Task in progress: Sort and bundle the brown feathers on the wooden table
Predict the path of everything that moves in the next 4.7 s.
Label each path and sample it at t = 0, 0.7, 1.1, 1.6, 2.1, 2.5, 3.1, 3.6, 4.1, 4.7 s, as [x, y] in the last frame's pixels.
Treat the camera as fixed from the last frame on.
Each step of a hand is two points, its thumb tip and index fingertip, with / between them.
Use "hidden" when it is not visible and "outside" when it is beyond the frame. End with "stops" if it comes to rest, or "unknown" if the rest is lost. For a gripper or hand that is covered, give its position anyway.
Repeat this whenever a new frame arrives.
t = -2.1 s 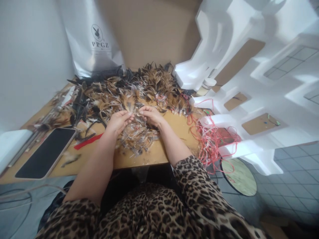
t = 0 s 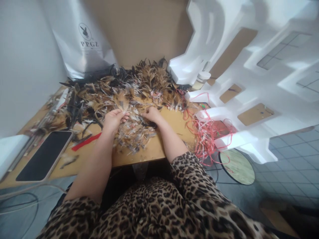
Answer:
bunch of brown feathers: [123, 103] [124, 105] [127, 105] [126, 105] [126, 105] [127, 105] [128, 104] [127, 104] [131, 105] [131, 106]
left hand: [127, 111]/[126, 114] [129, 113]/[128, 114] [130, 115]/[130, 115] [129, 115]/[128, 114] [130, 115]/[130, 115] [133, 115]/[133, 116] [134, 116]/[133, 117] [134, 117]/[134, 118] stops
right hand: [141, 115]/[145, 117] [143, 112]/[143, 115] [135, 108]/[138, 109] [134, 108]/[135, 109] [131, 110]/[134, 112] [131, 111]/[134, 112] [131, 112]/[134, 113] [131, 112]/[133, 113] [129, 114]/[135, 116] [131, 114]/[136, 116]

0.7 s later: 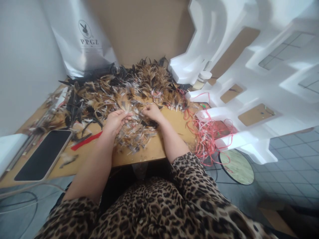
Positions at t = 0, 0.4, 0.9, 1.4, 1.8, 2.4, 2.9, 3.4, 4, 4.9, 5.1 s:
bunch of brown feathers: [125, 104] [127, 105] [126, 105] [127, 104] [127, 104] [128, 103] [128, 103] [132, 105] [132, 105] [124, 100] [121, 101]
left hand: [130, 113]/[129, 114] [130, 115]/[130, 115] [129, 115]/[128, 114] [131, 114]/[130, 114] [133, 115]/[133, 116] [135, 116]/[133, 117] [134, 116]/[134, 117] [134, 118]/[135, 120] [135, 118]/[135, 119] [124, 110]/[125, 110] [122, 109]/[123, 109]
right hand: [143, 112]/[143, 114] [136, 107]/[138, 108] [134, 108]/[136, 109] [132, 110]/[135, 112] [132, 110]/[134, 112] [132, 111]/[134, 112] [131, 112]/[134, 113] [130, 113]/[136, 116] [132, 113]/[136, 116] [135, 110]/[135, 107] [139, 110]/[139, 112]

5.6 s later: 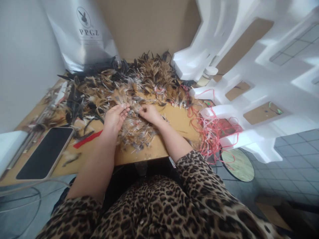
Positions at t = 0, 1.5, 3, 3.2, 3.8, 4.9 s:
bunch of brown feathers: [123, 97] [127, 96] [127, 95] [128, 95] [126, 95] [129, 97]
left hand: [126, 106]/[126, 105] [130, 108]/[130, 109] [132, 108]/[131, 109] [131, 107]/[131, 108] [130, 107]/[130, 107] [132, 110]/[133, 109]
right hand: [139, 113]/[139, 113] [138, 112]/[138, 111] [140, 116]/[140, 115] [141, 113]/[141, 113] [132, 112]/[133, 111] [138, 108]/[138, 107]

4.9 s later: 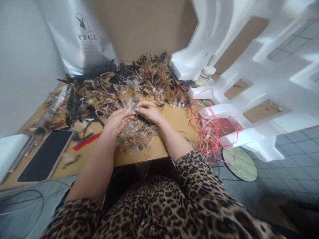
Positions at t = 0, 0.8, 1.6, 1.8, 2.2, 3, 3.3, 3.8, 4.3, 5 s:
bunch of brown feathers: [127, 99] [130, 100] [120, 97] [117, 96] [112, 94] [112, 94] [114, 95] [126, 101] stops
left hand: [131, 111]/[132, 111] [133, 113]/[133, 114] [125, 106]/[124, 108] [123, 105]/[121, 107] [119, 103]/[118, 105] [120, 104]/[118, 106] [122, 106]/[121, 107] [129, 112]/[130, 112] [128, 111]/[129, 112] [127, 111]/[126, 111]
right hand: [136, 109]/[136, 108] [136, 107]/[137, 107] [143, 110]/[143, 112] [137, 114]/[137, 114] [124, 138]/[122, 138] [127, 134]/[126, 135] [133, 121]/[134, 121] [137, 119]/[138, 118] [136, 122]/[137, 123] [139, 106]/[138, 107]

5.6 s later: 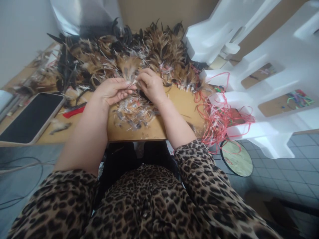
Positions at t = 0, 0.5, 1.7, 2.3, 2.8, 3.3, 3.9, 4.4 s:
bunch of brown feathers: [129, 70] [120, 59] [128, 63] [130, 69] [131, 68] [122, 63] [127, 67] [128, 68]
black feather: [144, 96] [145, 96] hidden hidden hidden hidden [147, 87] [143, 85]
left hand: [131, 84]/[131, 84] [127, 74]/[124, 77] [132, 79]/[129, 80] [134, 84]/[133, 84] [134, 84]/[134, 85] [126, 76]/[126, 78] [130, 80]/[129, 81] [133, 83]/[132, 83]
right hand: [140, 79]/[136, 80] [142, 73]/[139, 72] [134, 75]/[136, 83] [133, 77]/[136, 81] [134, 76]/[136, 80] [138, 92]/[142, 91] [140, 78]/[142, 80] [139, 78]/[141, 79]

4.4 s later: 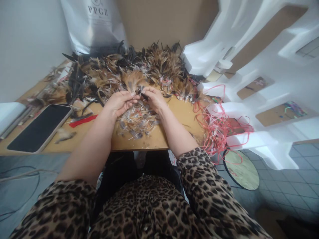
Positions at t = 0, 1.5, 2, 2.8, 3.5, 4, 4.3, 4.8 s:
bunch of brown feathers: [132, 83] [135, 83] [132, 78] [126, 78] [126, 77] [128, 75] [132, 81] [134, 83]
black feather: [145, 97] [139, 119] stops
left hand: [136, 95]/[135, 96] [138, 97]/[138, 97] [134, 92]/[133, 94] [130, 90]/[130, 91] [131, 90]/[129, 92] [134, 91]/[133, 92] [136, 95]/[136, 95] [137, 96]/[136, 96]
right hand: [141, 91]/[143, 92] [138, 88]/[143, 95] [141, 88]/[141, 91] [140, 94]/[138, 94] [135, 95]/[137, 99] [137, 93]/[141, 99] [139, 88]/[138, 93] [136, 90]/[139, 95]

